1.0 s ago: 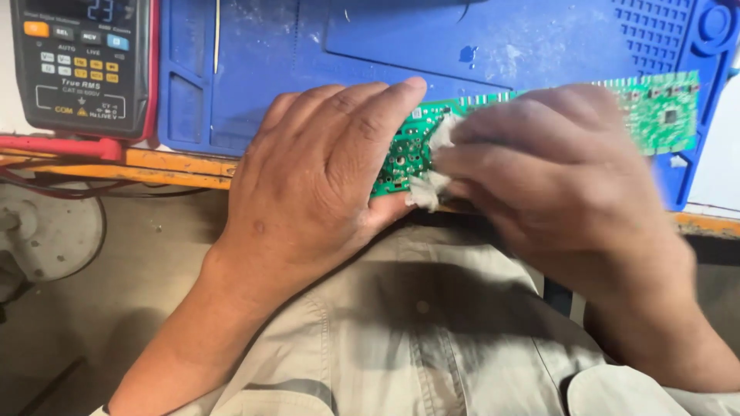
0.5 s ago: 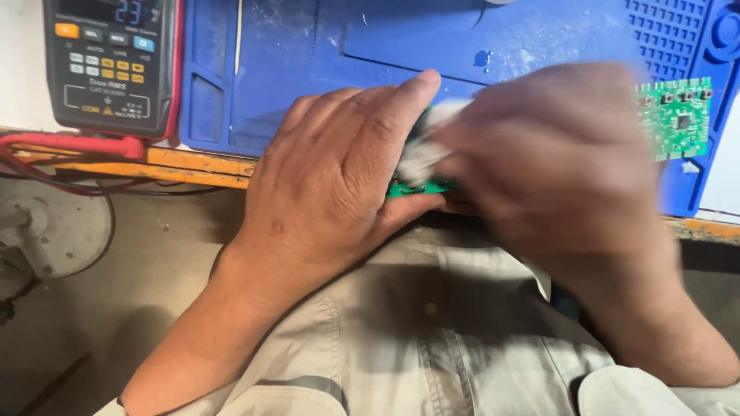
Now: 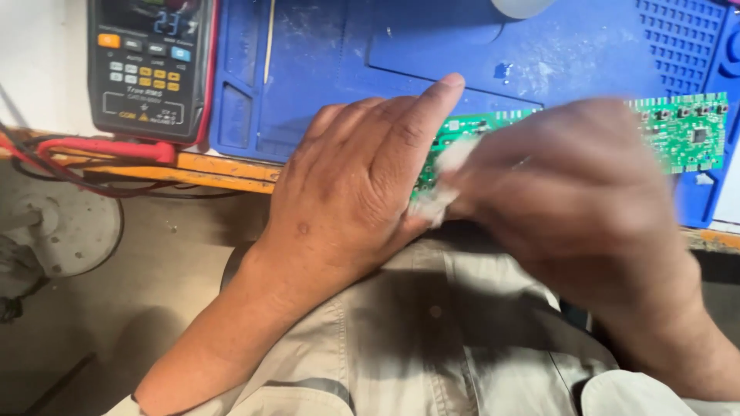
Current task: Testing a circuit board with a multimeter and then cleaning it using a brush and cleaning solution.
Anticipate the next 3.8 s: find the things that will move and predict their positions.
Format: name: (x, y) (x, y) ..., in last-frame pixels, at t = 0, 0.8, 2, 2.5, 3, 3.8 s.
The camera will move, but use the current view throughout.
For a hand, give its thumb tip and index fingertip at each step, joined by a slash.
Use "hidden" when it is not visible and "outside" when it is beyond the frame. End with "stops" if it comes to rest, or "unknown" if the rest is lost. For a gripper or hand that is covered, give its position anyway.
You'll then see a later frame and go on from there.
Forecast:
long green circuit board: (541, 148) (542, 149) (537, 160) (526, 163) (545, 162) (724, 174)
crumpled white tissue: (446, 179) (572, 150) outside outside outside hidden
left hand: (421, 207)/(446, 81) (447, 218)/(447, 92) (452, 215)/(431, 112) (435, 223)/(420, 117) (447, 220)/(438, 123) (680, 63)/outside
right hand: (451, 170)/(459, 167) (578, 164)/(587, 152) (725, 109)/outside outside outside (608, 237)/(628, 168)

